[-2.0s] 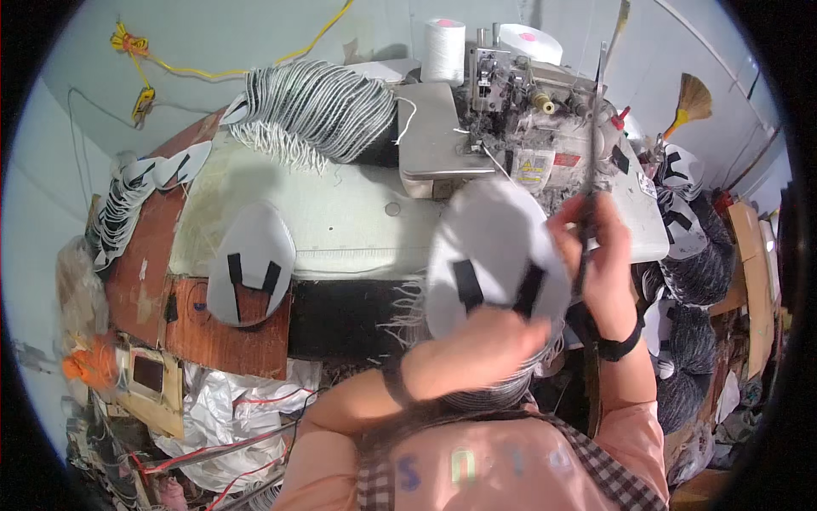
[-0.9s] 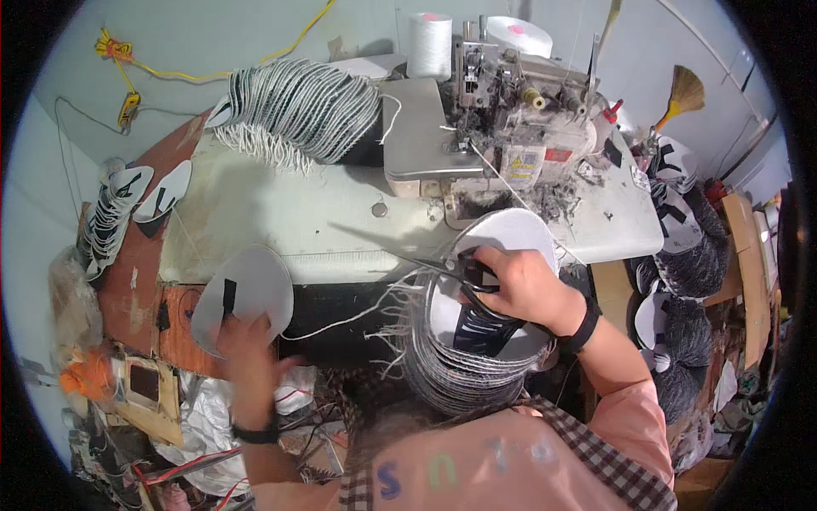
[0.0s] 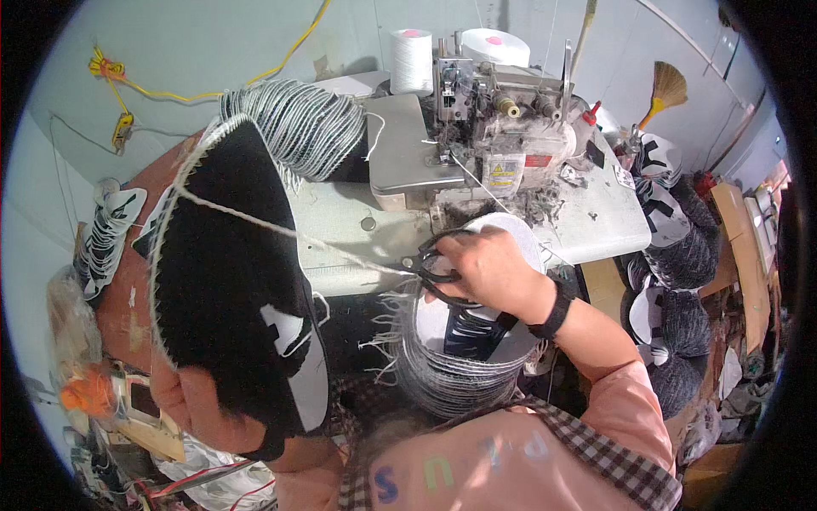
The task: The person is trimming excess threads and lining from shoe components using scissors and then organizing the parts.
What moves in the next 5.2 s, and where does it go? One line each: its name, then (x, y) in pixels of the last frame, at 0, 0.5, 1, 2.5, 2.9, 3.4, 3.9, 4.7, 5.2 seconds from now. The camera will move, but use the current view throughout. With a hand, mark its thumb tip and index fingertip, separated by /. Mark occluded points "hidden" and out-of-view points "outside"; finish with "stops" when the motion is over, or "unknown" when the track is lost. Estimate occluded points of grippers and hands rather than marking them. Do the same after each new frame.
black-handled scissors: (421, 266) (438, 268) (465, 255) (528, 223) (423, 271) (510, 255) (404, 280) (409, 277) (436, 274)
stack of shoe uppers: (462, 347) (463, 351) (463, 341) (457, 361) (462, 341) (450, 368) (450, 351) (453, 353) (458, 341)
grey and black shoe upper: (236, 275) (244, 257) (462, 289) hidden hidden hidden hidden hidden hidden
grey and black shoe upper: hidden hidden (145, 232) (377, 206) (469, 250) hidden hidden hidden hidden
grey and black shoe upper: hidden hidden hidden (188, 309) (236, 317) (391, 268) (450, 253) hidden hidden
grey and black shoe upper: hidden hidden hidden (138, 229) (138, 229) (138, 229) (223, 353) (471, 255) hidden
grey and black shoe upper: hidden hidden hidden hidden hidden (130, 253) (130, 253) (240, 350) (462, 257)
left hand: (208, 348)/(179, 294) (192, 361)/(160, 291) (483, 367)/(485, 342) (449, 320)/(434, 305) (247, 380)/(235, 368) (475, 342)/(464, 337) (251, 429)/(236, 402) (254, 425)/(250, 406) (365, 361)/(351, 324)
right hand: (437, 293)/(450, 249) (450, 305)/(468, 255) (469, 269)/(478, 246) (489, 248)/(500, 229) (446, 304)/(453, 265) (473, 261)/(477, 231) (426, 310)/(433, 264) (435, 303)/(441, 263) (462, 297)/(466, 261)

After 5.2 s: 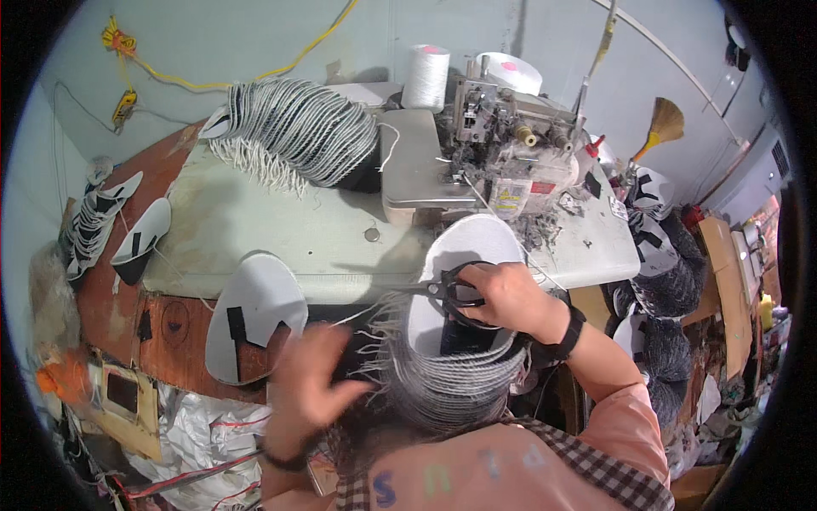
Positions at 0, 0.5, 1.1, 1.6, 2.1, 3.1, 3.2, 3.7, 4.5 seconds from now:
black-handled scissors: (437, 290) (499, 262) (401, 293) (430, 284) (500, 260) (418, 230) (393, 281) (400, 284) (410, 290)
stack of shoe uppers: (456, 358) (455, 372) (444, 368) (455, 355) (451, 368) (475, 367) (463, 349) (450, 367) (438, 367)
grey and black shoe upper: (255, 317) (388, 227) (462, 270) hidden hidden hidden hidden hidden hidden
grey and black shoe upper: (140, 239) (140, 239) (242, 351) (466, 271) hidden hidden hidden hidden hidden
grey and black shoe upper: hidden (129, 223) (129, 223) (129, 223) (374, 230) hidden hidden hidden hidden
grey and black shoe upper: hidden hidden hidden (145, 227) (145, 227) (443, 248) (443, 261) (468, 252) hidden
grey and black shoe upper: hidden hidden hidden hidden (115, 239) hidden hidden (218, 343) (461, 258)
grey and black shoe upper: hidden hidden hidden hidden hidden hidden hidden (134, 268) (213, 345)
left hand: (360, 375)/(348, 336) (416, 308)/(411, 302) (265, 422)/(256, 402) (345, 391)/(333, 358) (404, 315)/(399, 313) (431, 353)/(420, 342) (423, 389)/(418, 352) (206, 418)/(190, 401) (227, 403)/(219, 399)
right hand: (461, 314)/(467, 278) (476, 275)/(490, 245) (433, 321)/(437, 274) (453, 311)/(453, 276) (480, 286)/(486, 253) (429, 283)/(441, 245) (424, 305)/(430, 279) (432, 324)/(439, 277) (437, 317)/(438, 269)

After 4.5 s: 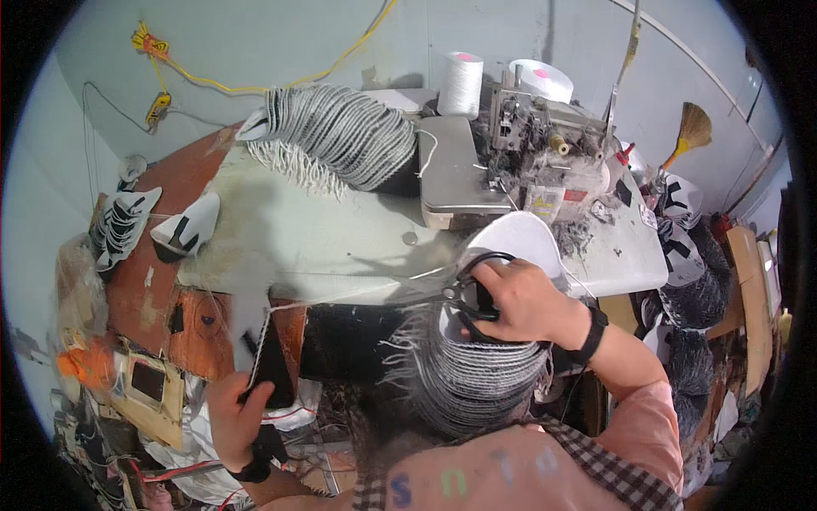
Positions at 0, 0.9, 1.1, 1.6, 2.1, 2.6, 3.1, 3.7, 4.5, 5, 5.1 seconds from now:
black-handled scissors: (453, 291) (505, 259) (465, 271) (478, 250) (437, 280) (465, 260) (500, 249) (586, 206) (553, 221) (449, 258) (438, 263)
stack of shoe uppers: (475, 364) (475, 362) (475, 362) (479, 354) (481, 365) (491, 357) (495, 359) (479, 367) (479, 367) (476, 355) (481, 356)
grey and black shoe upper: (255, 332) (490, 275) (478, 267) hidden hidden hidden hidden hidden hidden hidden hidden
grey and black shoe upper: (186, 227) (250, 346) (260, 327) (482, 278) (506, 261) hidden hidden hidden hidden hidden hidden
grey and black shoe upper: hidden (178, 230) (178, 230) (178, 230) (217, 336) (494, 266) hidden hidden hidden hidden hidden
grey and black shoe upper: hidden hidden hidden (160, 210) (160, 210) (160, 210) (402, 247) (508, 263) hidden hidden hidden
grey and black shoe upper: hidden hidden hidden hidden hidden (160, 262) (160, 262) (257, 306) hidden hidden hidden
grey and black shoe upper: hidden hidden hidden hidden hidden hidden (180, 220) (180, 220) (396, 205) (485, 243) (488, 239)
left hand: (264, 388)/(256, 383) (253, 394)/(242, 393) (263, 401)/(241, 387) (511, 373)/(508, 354) (207, 386)/(207, 376) (465, 380)/(466, 325) (342, 331)/(320, 294) (266, 363)/(253, 353) (455, 313)/(445, 302) (262, 356)/(248, 348) (261, 375)/(245, 368)
right hand: (476, 319)/(481, 273) (527, 285)/(531, 255) (494, 305)/(502, 248) (480, 268)/(489, 242) (459, 308)/(471, 270) (496, 274)/(495, 253) (500, 261)/(503, 233) (555, 214)/(565, 200) (513, 235)/(525, 209) (466, 292)/(471, 253) (458, 296)/(463, 254)

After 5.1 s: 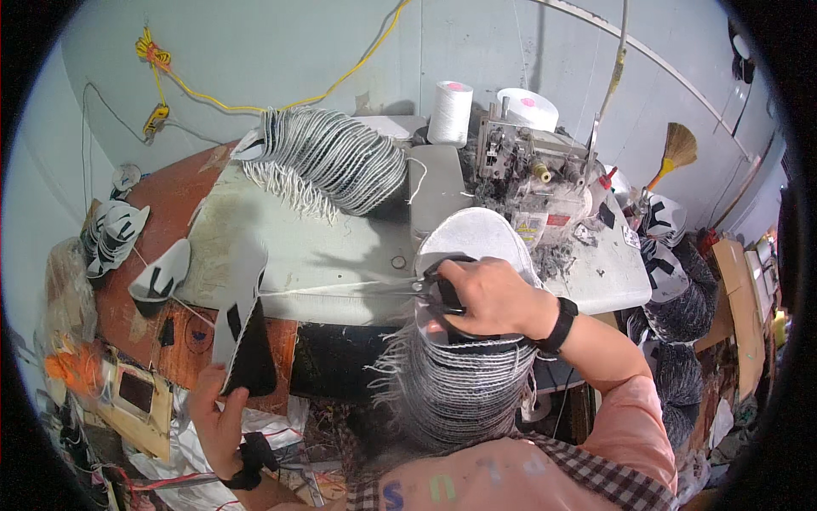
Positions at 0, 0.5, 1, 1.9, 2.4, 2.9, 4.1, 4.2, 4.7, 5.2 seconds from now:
black-handled scissors: (424, 285) (455, 269) (431, 289) (440, 287) (487, 252) (415, 279) (499, 244) (465, 260) (464, 240) (450, 261)
grey and black shoe upper: (243, 319) (462, 282) (477, 272) hidden hidden hidden hidden hidden hidden hidden
grey and black shoe upper: (160, 275) (160, 275) (266, 324) (465, 267) hidden hidden hidden hidden hidden hidden
grey and black shoe upper: hidden (158, 257) (158, 257) (271, 356) (449, 280) (471, 255) hidden hidden hidden hidden
grey and black shoe upper: hidden hidden hidden (158, 274) (158, 274) (208, 321) hidden hidden hidden hidden
grey and black shoe upper: hidden hidden hidden hidden (139, 268) (139, 268) (446, 266) (472, 256) hidden hidden
grey and black shoe upper: hidden hidden hidden hidden hidden hidden (239, 296) (239, 296) (326, 263) (480, 247)
grey and black shoe upper: hidden hidden hidden hidden hidden hidden (149, 254) (149, 254) (149, 254) (275, 322)
left hand: (251, 390)/(236, 383) (491, 384)/(490, 357) (275, 382)/(269, 371) (297, 414)/(288, 404) (501, 352)/(490, 340) (273, 411)/(258, 396) (497, 340)/(498, 311) (473, 369)/(472, 324) (342, 328)/(337, 329) (324, 375)/(306, 351)
right hand: (444, 316)/(448, 277) (470, 286)/(473, 260) (448, 321)/(453, 278) (456, 314)/(456, 276) (475, 266)/(477, 244) (443, 302)/(445, 267) (486, 260)/(493, 235) (478, 277)/(484, 251) (464, 278)/(478, 244) (464, 296)/(469, 259)

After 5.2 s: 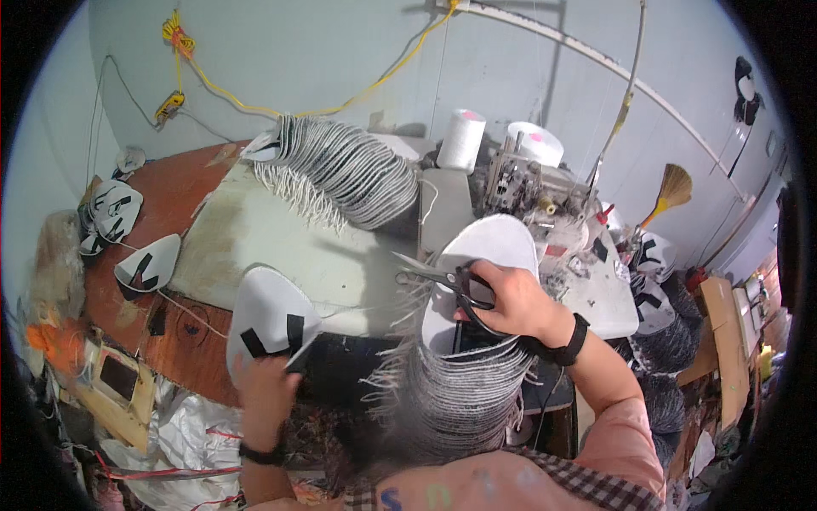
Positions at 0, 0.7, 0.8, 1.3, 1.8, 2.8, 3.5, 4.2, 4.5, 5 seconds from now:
black-handled scissors: (453, 280) (467, 276) (484, 256) (397, 280) (451, 272) (447, 286) (517, 255) (429, 282) (530, 254) (435, 269)
grey and black shoe upper: (272, 326) (460, 273) (464, 279) hidden hidden hidden hidden hidden hidden hidden
grey and black shoe upper: (148, 264) (148, 264) (251, 325) (251, 350) (475, 266) hidden hidden hidden hidden hidden
grey and black shoe upper: hidden (146, 252) (146, 252) (146, 252) (146, 252) (480, 268) hidden hidden hidden hidden
grey and black shoe upper: hidden hidden hidden hidden (127, 246) (127, 246) (336, 210) (486, 260) hidden hidden
grey and black shoe upper: hidden hidden hidden hidden hidden (147, 238) (147, 238) (324, 342) (451, 270) (452, 268)
grey and black shoe upper: hidden hidden hidden hidden hidden hidden (126, 244) (126, 244) (126, 244) (186, 343)
left hand: (320, 382)/(304, 356) (463, 378)/(459, 348) (320, 379)/(306, 355) (262, 422)/(242, 407) (491, 381)/(498, 333) (449, 379)/(442, 328) (415, 259)/(409, 242) (304, 444)/(299, 408) (499, 353)/(484, 345) (220, 406)/(196, 382)
right hand: (464, 314)/(471, 280) (486, 289)/(489, 263) (498, 287)/(504, 265) (419, 308)/(426, 265) (466, 291)/(477, 265) (462, 299)/(472, 275) (489, 256)/(502, 231) (450, 303)/(459, 270) (504, 249)/(510, 227) (456, 304)/(460, 265)

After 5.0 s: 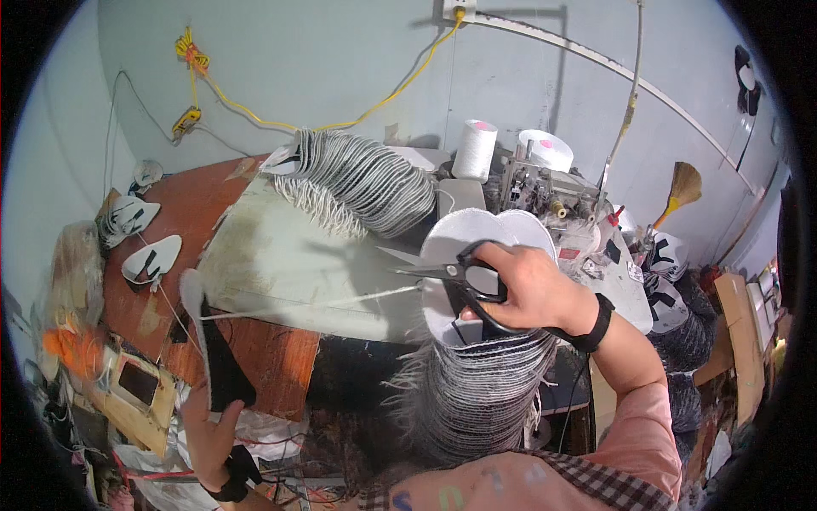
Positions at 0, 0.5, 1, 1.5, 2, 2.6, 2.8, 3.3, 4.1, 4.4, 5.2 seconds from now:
black-handled scissors: (456, 272) (478, 214) (567, 243) (558, 255) (457, 252) (545, 219) (561, 237) (496, 251) (557, 231) (481, 270) (482, 258)
stack of shoe uppers: (479, 390) (479, 390) (479, 390) (482, 384) (480, 380) (489, 389) (489, 389) (489, 389) (489, 389) (497, 368) (484, 383)
grey and black shoe upper: (214, 345) (238, 328) (374, 215) (505, 293) (496, 255) hidden hidden hidden hidden hidden hidden
grey and black shoe upper: (151, 259) (151, 259) (151, 259) (151, 259) (210, 334) (333, 259) (489, 255) (500, 269) hidden hidden hidden
grey and black shoe upper: hidden hidden (161, 245) (161, 245) (161, 245) (161, 245) (161, 245) (300, 327) hidden hidden hidden
grey and black shoe upper: hidden hidden hidden hidden hidden (143, 258) (143, 258) (143, 258) (381, 213) (511, 256) hidden
grey and black shoe upper: hidden hidden hidden hidden hidden hidden hidden (147, 225) (147, 225) (147, 225) (503, 250)
left hand: (243, 409)/(219, 386) (259, 415)/(219, 369) (436, 278)/(422, 245) (523, 361)/(502, 346) (204, 385)/(201, 376) (297, 243)/(274, 219) (539, 337)/(532, 320) (296, 399)/(288, 394) (448, 291)/(443, 282) (442, 353)/(435, 302) (525, 376)/(524, 338)
right hand: (476, 305)/(479, 268) (483, 232)/(500, 212) (561, 268)/(565, 253) (551, 264)/(560, 243) (471, 277)/(477, 248) (521, 229)/(535, 205) (536, 232)/(547, 215) (505, 282)/(517, 246) (533, 246)/(547, 222) (492, 287)/(503, 265) (490, 273)/(491, 247)

